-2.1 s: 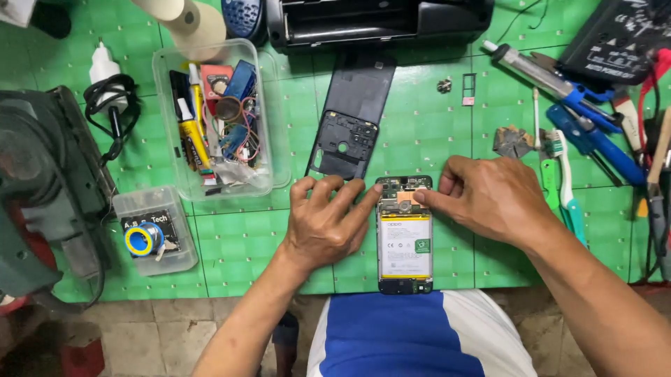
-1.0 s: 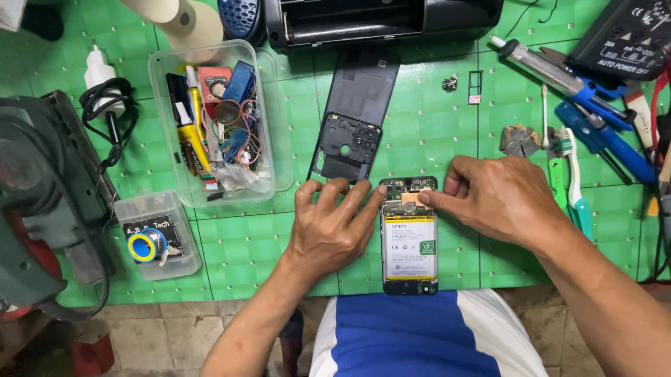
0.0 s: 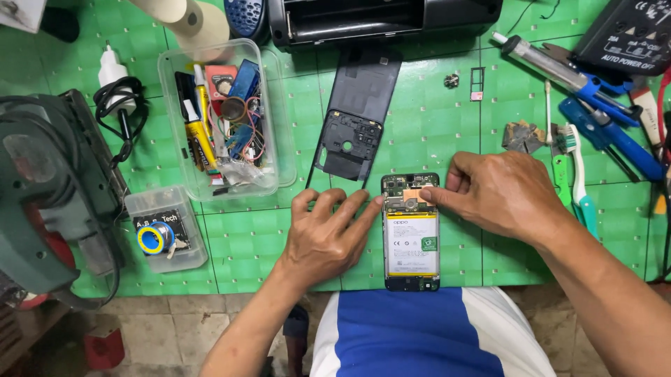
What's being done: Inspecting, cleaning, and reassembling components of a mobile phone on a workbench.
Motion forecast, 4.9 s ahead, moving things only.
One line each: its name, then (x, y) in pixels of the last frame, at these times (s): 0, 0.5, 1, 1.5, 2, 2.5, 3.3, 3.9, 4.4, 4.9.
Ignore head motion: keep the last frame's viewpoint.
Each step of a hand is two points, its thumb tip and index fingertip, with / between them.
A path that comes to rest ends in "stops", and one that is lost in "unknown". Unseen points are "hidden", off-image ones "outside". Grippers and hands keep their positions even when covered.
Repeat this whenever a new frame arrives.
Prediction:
left hand: (368, 215)/(380, 200) (373, 209)/(386, 195) (384, 235)/(393, 220) (387, 237)/(392, 224) (373, 272)/(383, 243) (359, 274)/(372, 253) (377, 264)/(383, 234) (394, 232)/(409, 199) (398, 228)/(409, 196) (403, 200)/(411, 167)
right hand: (427, 192)/(463, 194) (426, 192)/(463, 194) (422, 172)/(468, 195) (414, 174)/(461, 194) (469, 171)/(469, 182) (445, 205)/(422, 192) (483, 195)/(468, 188) (466, 219)/(443, 207) (459, 217)/(429, 200) (461, 211)/(444, 203)

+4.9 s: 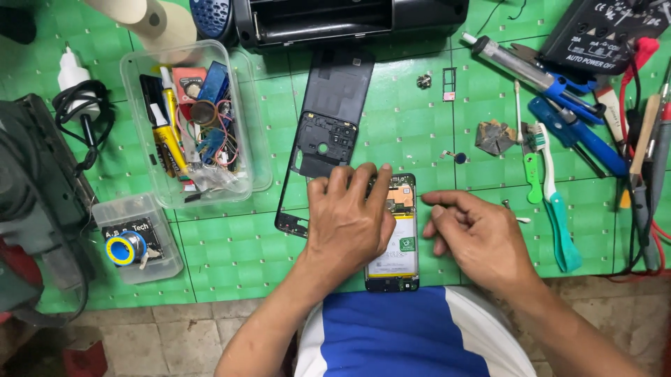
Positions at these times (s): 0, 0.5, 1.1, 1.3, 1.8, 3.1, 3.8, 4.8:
opened smartphone with exposed battery: (391, 232) (388, 236) (392, 238) (391, 238) (390, 238) (390, 239) (387, 241) (379, 245)
left hand: (380, 203)/(387, 170) (383, 207)/(380, 183) (401, 209)/(399, 182) (403, 208)/(398, 184) (403, 205)/(394, 184) (403, 208)/(390, 186) (402, 211)/(393, 188) (390, 212)/(385, 191)
right hand: (438, 212)/(422, 204) (429, 214)/(416, 200) (423, 213)/(413, 204) (426, 206)/(416, 198) (422, 212)/(412, 198) (418, 204)/(409, 203) (419, 204)/(410, 205) (415, 193)/(411, 195)

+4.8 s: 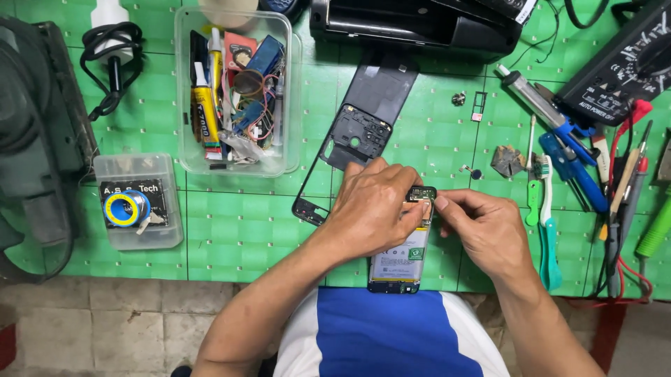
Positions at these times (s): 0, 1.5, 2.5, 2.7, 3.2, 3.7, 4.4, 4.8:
right hand: (440, 197)/(434, 199) (436, 198)/(432, 199) (440, 199)/(434, 200) (438, 198)/(432, 199) (436, 197)/(432, 199) (436, 199)/(432, 199) (435, 198)/(431, 198) (432, 209)/(430, 197)

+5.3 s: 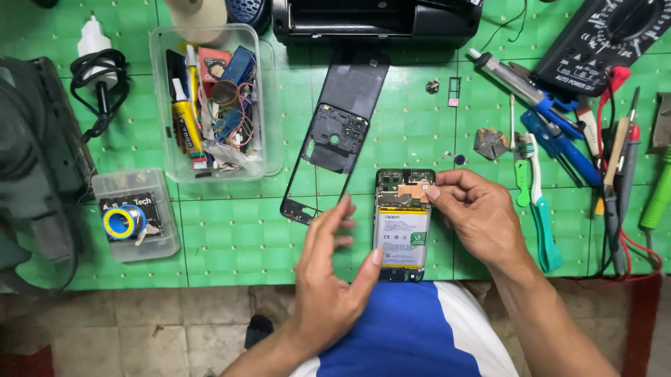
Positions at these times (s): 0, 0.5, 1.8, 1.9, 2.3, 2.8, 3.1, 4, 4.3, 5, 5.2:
teal and white toothbrush: (538, 201) (538, 201) (538, 201) (538, 201) (538, 201) (538, 203) (558, 207) (479, 203) (473, 196) (580, 215) (568, 215)
left hand: (375, 251)/(344, 198) (388, 229)/(376, 203) (386, 226)/(380, 209) (386, 227)/(381, 211) (390, 227)/(380, 207) (393, 230)/(381, 210) (391, 229)/(382, 208) (392, 228)/(382, 204) (393, 228)/(383, 205) (387, 231)/(378, 210) (387, 232)/(376, 209)
right hand: (430, 190)/(432, 186) (433, 180)/(432, 173) (458, 180)/(454, 164) (481, 184)/(481, 167) (539, 225)/(562, 213) (537, 213)/(552, 203) (561, 221)/(575, 208) (480, 209)/(455, 189) (470, 198)/(447, 179) (576, 214)/(590, 209) (561, 215)/(577, 208)

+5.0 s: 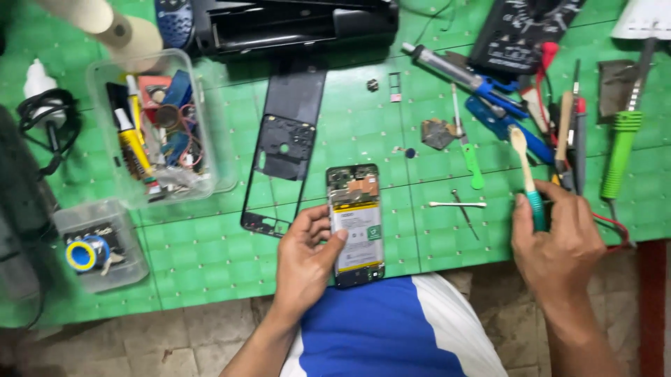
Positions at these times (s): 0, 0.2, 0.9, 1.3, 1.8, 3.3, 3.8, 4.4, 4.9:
opened smartphone with exposed battery: (355, 225) (357, 225) (378, 235) (375, 242) (375, 243) (373, 248) (371, 248) (373, 247) (373, 237)
teal and white toothbrush: (532, 194) (520, 195) (511, 182) stops
left hand: (344, 231)/(335, 211) (345, 232)/(334, 210) (357, 237)/(351, 219) (340, 208)/(341, 203) (340, 209)/(340, 204) (341, 204)/(337, 201) (341, 203)/(336, 201) (331, 207)/(340, 195) (365, 228)/(364, 212)
right hand: (528, 193)/(540, 186) (514, 196)/(526, 187) (392, 247)/(385, 229) (390, 253)/(385, 239) (389, 255)/(384, 239) (387, 262)/(384, 244) (385, 261)/(384, 244) (387, 255)/(378, 240) (388, 248)/(382, 230)

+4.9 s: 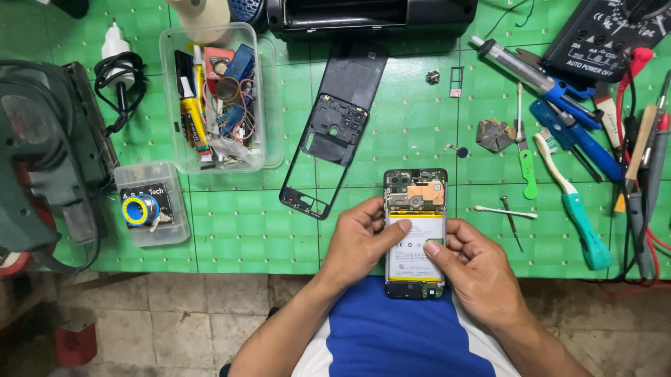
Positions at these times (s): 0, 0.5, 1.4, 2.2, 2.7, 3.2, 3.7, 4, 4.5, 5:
opened smartphone with exposed battery: (415, 235) (415, 232) (413, 226) (415, 219) (420, 215) (419, 197) stops
left hand: (409, 224)/(409, 208) (415, 226)/(413, 207) (411, 230)/(414, 207) (399, 224)/(407, 203) (399, 223)/(408, 198) (392, 221)/(395, 181) stops
right hand: (429, 247)/(424, 228) (428, 244)/(423, 226) (427, 238)/(422, 220) (429, 232)/(425, 213) (432, 226)/(428, 207) (431, 209)/(429, 188) stops

